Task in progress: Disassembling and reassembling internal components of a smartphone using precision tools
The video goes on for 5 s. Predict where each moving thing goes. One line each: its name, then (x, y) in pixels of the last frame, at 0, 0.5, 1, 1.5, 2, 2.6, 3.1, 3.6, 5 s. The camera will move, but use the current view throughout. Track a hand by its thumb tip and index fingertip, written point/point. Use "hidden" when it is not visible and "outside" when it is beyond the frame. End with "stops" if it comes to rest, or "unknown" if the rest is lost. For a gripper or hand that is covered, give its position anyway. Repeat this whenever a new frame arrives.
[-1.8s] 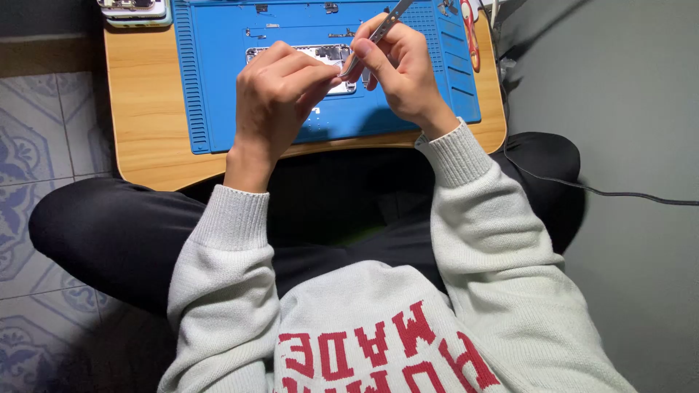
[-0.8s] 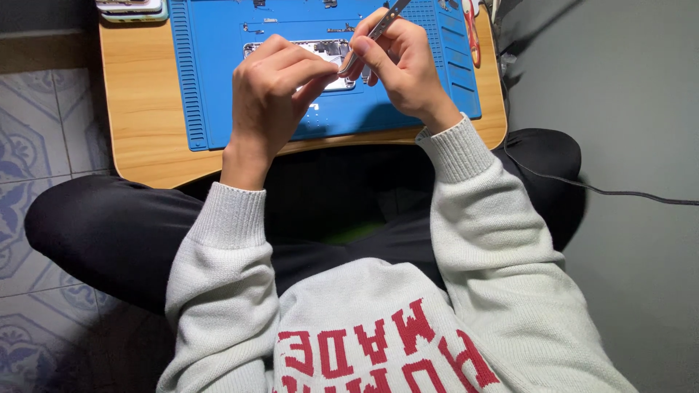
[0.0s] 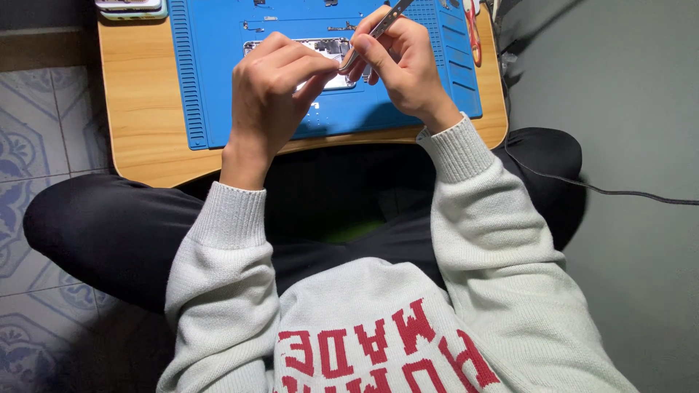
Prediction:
metal tweezers with holes: (378, 31) (378, 31) (378, 31) (380, 33) (383, 36) (383, 34) (381, 34) (380, 37) (305, 95)
left hand: (333, 60)/(333, 67) (331, 60)/(328, 67) (330, 60)/(327, 72) (327, 56)/(325, 70) (322, 58)/(322, 72) (325, 61)/(322, 73) (328, 65)/(322, 77) (323, 65)/(318, 76) (236, 71)/(231, 42)
right hand: (358, 35)/(358, 45) (356, 38)/(354, 47) (355, 39)/(355, 48) (354, 41)/(352, 53) (350, 45)/(350, 54) (358, 37)/(345, 57) (356, 37)/(345, 59) (353, 41)/(343, 57) (278, 103)/(282, 99)

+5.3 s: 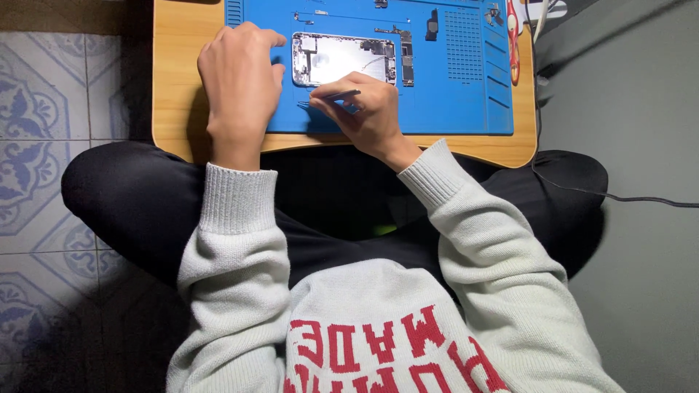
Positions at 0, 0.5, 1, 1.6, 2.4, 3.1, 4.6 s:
metal tweezers with holes: (335, 96) (333, 96) (410, 59) (446, 68) (429, 80) (416, 61) (414, 51)
left hand: (278, 68)/(279, 39) (282, 75)/(283, 43) (303, 58)/(293, 35) (374, 76)/(363, 54) (374, 75)/(373, 42) (375, 77)/(375, 38) (373, 77)/(378, 38)
right hand: (311, 101)/(314, 95) (309, 100)/(312, 96) (384, 59)/(380, 54) (427, 61)/(420, 58) (412, 76)/(408, 79) (400, 67)/(407, 67) (399, 65)/(403, 64)

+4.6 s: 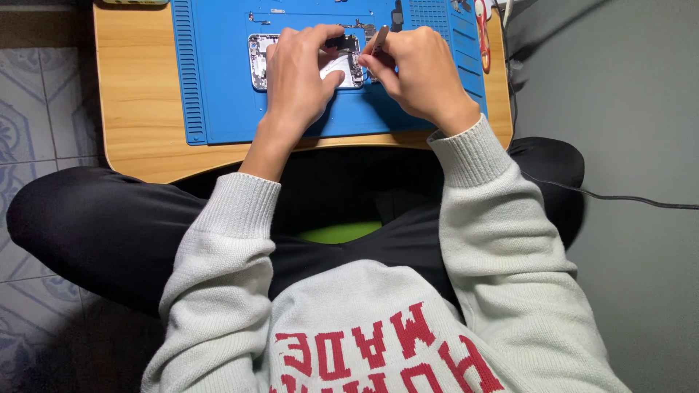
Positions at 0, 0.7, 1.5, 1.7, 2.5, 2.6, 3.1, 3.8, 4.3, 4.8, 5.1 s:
metal tweezers with holes: (377, 44) (381, 43) (410, 22) (424, 11) hidden hidden hidden hidden hidden hidden hidden
slim silver precision screwdriver: hidden hidden hidden hidden hidden hidden hidden outside (379, 76) stops
black flex cable assembly: (341, 44) (337, 47) (329, 29) (329, 21) hidden hidden hidden hidden hidden hidden hidden
left hand: (339, 74)/(340, 32) (338, 66)/(337, 39) (327, 35)/(322, 21) (328, 30)/(318, 14) (362, 80)/(349, 29) (363, 89)/(352, 45) (358, 85)/(348, 62) (358, 90)/(355, 48) (359, 89)/(354, 49) (361, 89)/(352, 58) (361, 89)/(352, 58)
right hand: (363, 59)/(367, 59) (363, 60)/(368, 61) (389, 21)/(385, 33) (413, 8)/(393, 12) outside outside outside outside (383, 87)/(384, 70) (380, 89)/(378, 70) (380, 90)/(377, 71)

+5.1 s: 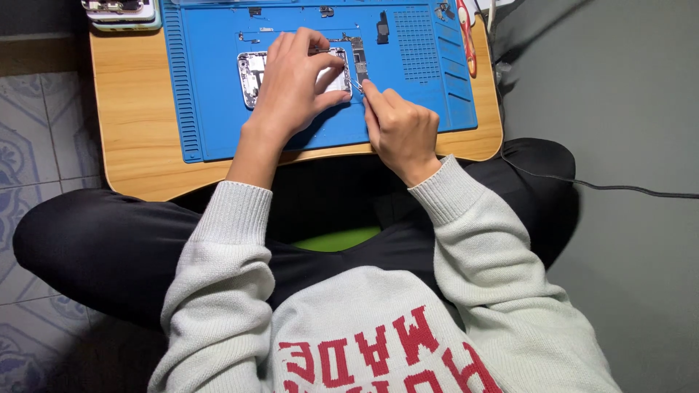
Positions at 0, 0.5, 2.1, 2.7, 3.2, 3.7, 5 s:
slim silver precision screwdriver: (363, 88) (361, 87) hidden hidden (313, 4) outside (359, 74)
right hand: (368, 99)/(364, 81) (366, 97)/(365, 80) outside/(362, 9) outside (320, 4)/(330, 29) outside (362, 85)/(359, 73)

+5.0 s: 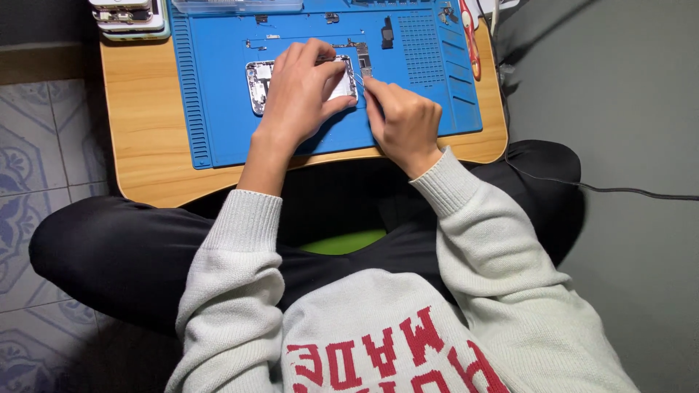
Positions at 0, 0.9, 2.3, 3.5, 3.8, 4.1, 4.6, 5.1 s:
slim silver precision screwdriver: (365, 80) (364, 80) (361, 80) (367, 71) (368, 70) stops
right hand: (368, 91)/(365, 79) (366, 90)/(364, 78) (365, 87)/(361, 80) (371, 69)/(367, 65) (372, 68)/(368, 64) (371, 67)/(367, 65) (374, 67)/(370, 64) (373, 66)/(365, 59)

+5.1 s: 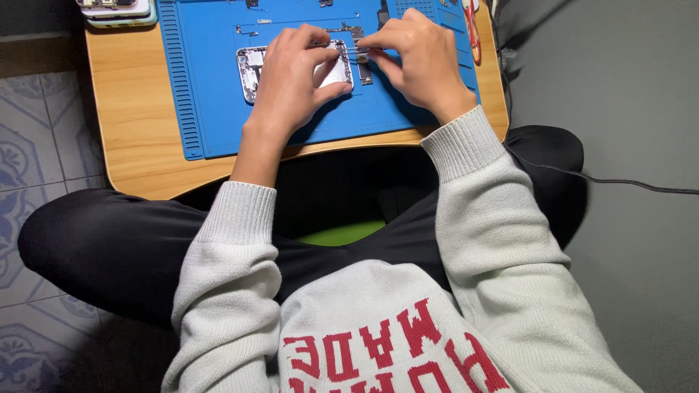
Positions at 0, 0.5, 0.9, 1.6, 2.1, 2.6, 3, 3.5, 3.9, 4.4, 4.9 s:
slim silver precision screwdriver: (362, 49) (359, 49) (361, 49) (360, 53) (358, 58) (360, 58) (364, 51) (374, 42) (374, 41) (377, 41) (380, 58)
left hand: (351, 91)/(337, 62) (350, 89)/(332, 54) (351, 90)/(330, 59) (349, 78)/(334, 60) (330, 60)/(328, 61) (334, 67)/(329, 63) (333, 62)/(335, 50) (327, 63)/(319, 60) (314, 60)/(309, 62) (336, 56)/(329, 59) (349, 62)/(342, 67)
right hand: (369, 50)/(361, 44) (369, 46)/(361, 43) (368, 48)/(362, 43) (369, 49)/(361, 48) (367, 56)/(360, 54) (369, 54)/(361, 54) (375, 51)/(369, 48) (382, 44)/(378, 37) (382, 43)/(376, 37) (360, 50)/(361, 36) (353, 61)/(360, 64)

